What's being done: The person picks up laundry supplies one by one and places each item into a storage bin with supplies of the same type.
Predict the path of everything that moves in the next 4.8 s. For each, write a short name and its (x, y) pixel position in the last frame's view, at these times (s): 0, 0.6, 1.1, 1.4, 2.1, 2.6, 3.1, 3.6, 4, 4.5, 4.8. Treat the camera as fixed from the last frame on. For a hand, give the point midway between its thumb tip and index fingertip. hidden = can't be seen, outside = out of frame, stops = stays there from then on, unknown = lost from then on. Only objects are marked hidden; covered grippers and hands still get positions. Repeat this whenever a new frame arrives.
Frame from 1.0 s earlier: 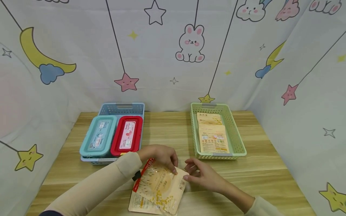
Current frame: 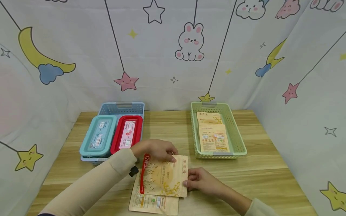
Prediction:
yellow laundry pouch with red stripe: (164, 175) (166, 171) (168, 165) (170, 160) (173, 152) (177, 148) (180, 145) (186, 141) (189, 136) (192, 129) (196, 126)
left hand: (172, 161) (173, 156) (173, 150) (173, 146) (174, 137) (176, 131) (176, 129) (177, 128) (177, 130) (179, 124) (181, 123)
right hand: (179, 181) (178, 176) (180, 168) (179, 167) (182, 162) (185, 159) (188, 153) (198, 145) (202, 139) (204, 133) (208, 129)

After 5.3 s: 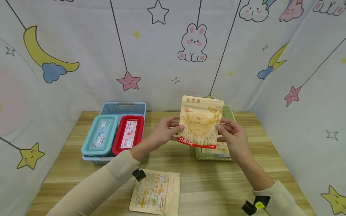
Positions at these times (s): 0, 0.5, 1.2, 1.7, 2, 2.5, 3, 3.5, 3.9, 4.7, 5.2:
yellow laundry pouch with red stripe: (200, 122) (201, 117) (205, 107) (208, 104) (212, 101) (214, 102) (214, 104) (214, 108) (214, 113) (214, 117) (214, 119)
left hand: (182, 122) (182, 115) (186, 106) (188, 104) (192, 101) (196, 102) (196, 104) (196, 107) (197, 111) (199, 112) (202, 114)
right hand: (214, 122) (215, 118) (218, 110) (220, 106) (223, 104) (225, 105) (226, 106) (226, 109) (225, 113) (224, 119) (223, 121)

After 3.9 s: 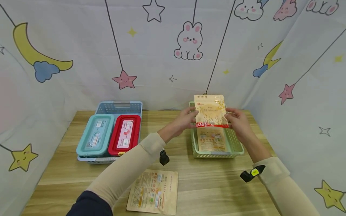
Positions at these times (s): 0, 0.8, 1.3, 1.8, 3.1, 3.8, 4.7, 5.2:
yellow laundry pouch with red stripe: (210, 111) (210, 115) (211, 118) (211, 120) (210, 122) stops
left hand: (193, 109) (196, 111) (198, 113) (201, 115) unknown
right hand: (221, 111) (220, 117) (220, 120) (220, 121) (217, 123) (216, 122) (216, 118) (215, 113)

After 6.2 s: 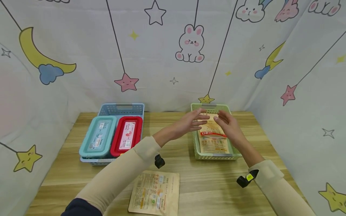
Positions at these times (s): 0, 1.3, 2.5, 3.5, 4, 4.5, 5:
left hand: (201, 110) (184, 114) (180, 143) (175, 157) (172, 163) (171, 168) (170, 172)
right hand: (213, 113) (201, 119) (193, 129) (183, 149) (179, 161) (179, 165) (178, 177)

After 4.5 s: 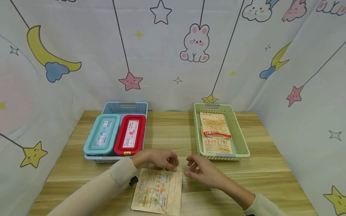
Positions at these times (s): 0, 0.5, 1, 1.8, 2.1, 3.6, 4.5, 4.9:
yellow laundry pouch with printed instructions: (157, 191) (157, 191) (158, 191) (160, 186) (161, 186) (174, 168) (178, 161) (182, 155)
left hand: (174, 167) (173, 171) (170, 175) (170, 169) (171, 168) (174, 153) (175, 143) (175, 138)
right hand: (182, 165) (181, 176) (178, 184) (173, 191) (173, 190) (182, 168) (186, 160) (191, 152)

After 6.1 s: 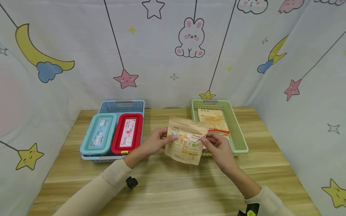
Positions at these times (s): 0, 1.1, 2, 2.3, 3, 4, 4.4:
yellow laundry pouch with printed instructions: (186, 141) (193, 127) (194, 119) (195, 117) (198, 114) (206, 114) (209, 114)
left hand: (175, 135) (181, 124) (182, 117) (183, 115) (183, 112) (192, 113) (193, 112)
right hand: (198, 138) (205, 126) (206, 118) (206, 115) (209, 112) (215, 111) (218, 110)

